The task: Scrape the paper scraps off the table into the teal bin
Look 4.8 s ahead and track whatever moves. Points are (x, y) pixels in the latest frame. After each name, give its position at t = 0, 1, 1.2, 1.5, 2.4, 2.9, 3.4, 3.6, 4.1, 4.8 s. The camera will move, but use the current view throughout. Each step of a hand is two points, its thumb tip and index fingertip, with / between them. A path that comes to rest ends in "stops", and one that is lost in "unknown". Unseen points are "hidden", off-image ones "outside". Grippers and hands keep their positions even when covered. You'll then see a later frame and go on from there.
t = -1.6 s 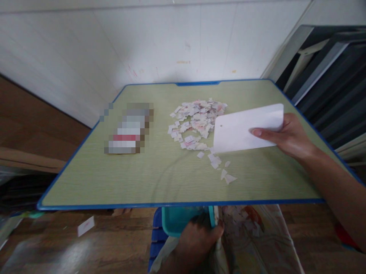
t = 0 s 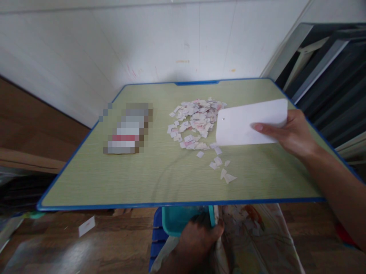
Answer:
white plastic scraper card: (252, 123) (252, 127) (247, 126) (248, 124) (260, 121) (252, 132) (237, 145) (237, 151) (244, 163) (244, 157)
small bunch of paper scraps: (222, 167) (222, 167) (222, 167) (222, 167) (222, 167) (225, 175) (226, 179) (228, 184) (235, 194) (236, 192)
right hand: (256, 130)/(256, 123) (257, 133)/(257, 125) (252, 134)/(251, 126) (253, 133)/(251, 122) (265, 129)/(267, 120) (258, 139)/(257, 131) (249, 149)/(242, 140) (250, 154)/(241, 145) (260, 163)/(251, 156) (259, 159)/(251, 149)

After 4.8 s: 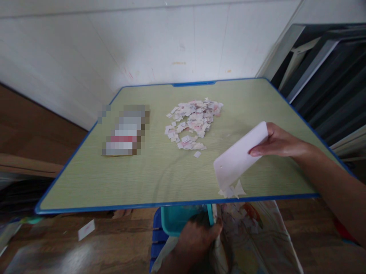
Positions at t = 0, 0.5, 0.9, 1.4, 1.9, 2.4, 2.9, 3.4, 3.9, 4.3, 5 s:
white plastic scraper card: (240, 156) (246, 139) (241, 146) (247, 158) (252, 133) (249, 153) (244, 170) (247, 158) (264, 106) (262, 105) (239, 122)
small bunch of paper scraps: (232, 191) (236, 190) (236, 191) (242, 200) (242, 187) (242, 194) hidden hidden hidden hidden hidden
left hand: (210, 234)/(220, 221) (211, 233)/(220, 222) (212, 235)/(220, 222) (211, 233)/(221, 221) (211, 233)/(221, 221) (211, 234)/(221, 221) (210, 234)/(221, 221) (212, 233)/(221, 222) (211, 235)/(229, 218) (208, 238)/(223, 222) (209, 236)/(222, 223)
right hand: (255, 157)/(246, 148) (256, 142)/(252, 131) (252, 147)/(245, 141) (261, 154)/(253, 147) (260, 134)/(255, 128) (260, 150)/(251, 146) (259, 164)/(246, 160) (260, 154)/(247, 143) (273, 109)/(268, 99) (267, 107)/(267, 100) (247, 125)/(243, 118)

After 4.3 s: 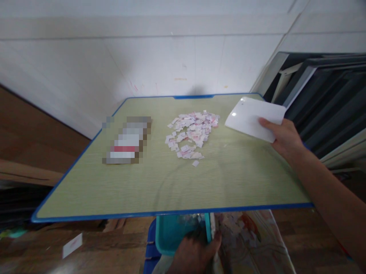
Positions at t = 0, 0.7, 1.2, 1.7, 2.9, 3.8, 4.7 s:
white plastic scraper card: (255, 119) (235, 133) (230, 145) (218, 156) (214, 164) (252, 164) (213, 181)
right hand: (260, 120)/(260, 114) (242, 136)/(238, 130) (239, 149)/(233, 141) (229, 161)/(220, 153) (228, 169)/(218, 160) (255, 172)/(254, 165) (219, 190)/(216, 182)

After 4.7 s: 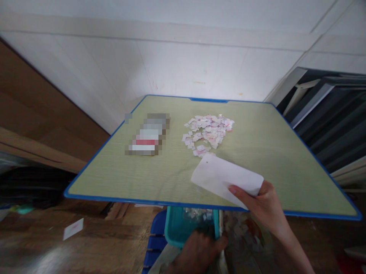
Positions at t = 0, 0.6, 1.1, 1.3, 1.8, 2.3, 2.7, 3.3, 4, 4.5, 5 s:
white plastic scraper card: (227, 180) (225, 184) (227, 188) (228, 190) (228, 196) (243, 177) (241, 186) (244, 195) (251, 132) (243, 144) (243, 147)
left hand: (213, 248)/(225, 238) (212, 256)/(231, 240) (212, 256)/(229, 239) (212, 255)/(229, 237) (213, 255)/(229, 238) (212, 256)/(228, 238) (213, 255)/(228, 238) (213, 255)/(229, 238) (214, 253)/(228, 236) (212, 255)/(226, 237) (211, 255)/(226, 237)
right hand: (233, 189)/(229, 182) (231, 193)/(227, 188) (233, 197)/(229, 191) (235, 200)/(230, 194) (237, 203)/(235, 199) (246, 188)/(243, 178) (248, 194)/(247, 184) (252, 200)/(250, 190) (259, 134)/(255, 129) (249, 143)/(245, 138) (250, 147)/(246, 143)

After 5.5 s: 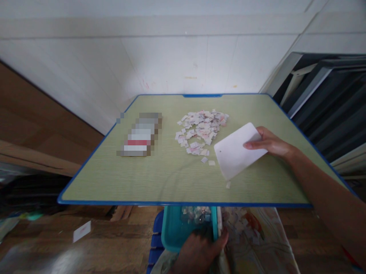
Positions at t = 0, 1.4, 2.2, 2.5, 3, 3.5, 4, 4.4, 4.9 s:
white plastic scraper card: (240, 151) (245, 162) (253, 168) (236, 145) (236, 140) (238, 136) (239, 144) (247, 160) (241, 151)
right hand: (247, 147)/(241, 143) (253, 156)/(246, 153) (259, 160)/(248, 155) (244, 145)/(239, 140) (242, 139)/(238, 135) (243, 137)/(240, 133) (244, 144)/(240, 140) (253, 153)/(247, 150) (248, 148)/(242, 144)

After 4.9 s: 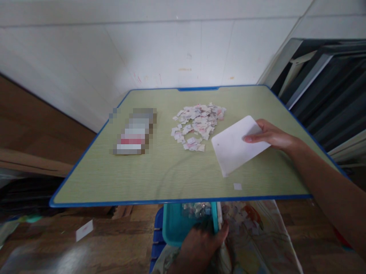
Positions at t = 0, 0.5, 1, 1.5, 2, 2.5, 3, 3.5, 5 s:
white plastic scraper card: (240, 145) (247, 160) (245, 159) (244, 159) (247, 162) (238, 144) (241, 154) (245, 161) (235, 130)
right hand: (246, 141)/(240, 138) (255, 152)/(246, 149) (254, 154)/(245, 151) (253, 153)/(246, 150) (255, 155)/(247, 153) (245, 142)/(238, 137) (249, 149)/(242, 147) (252, 151)/(245, 149) (244, 131)/(242, 129)

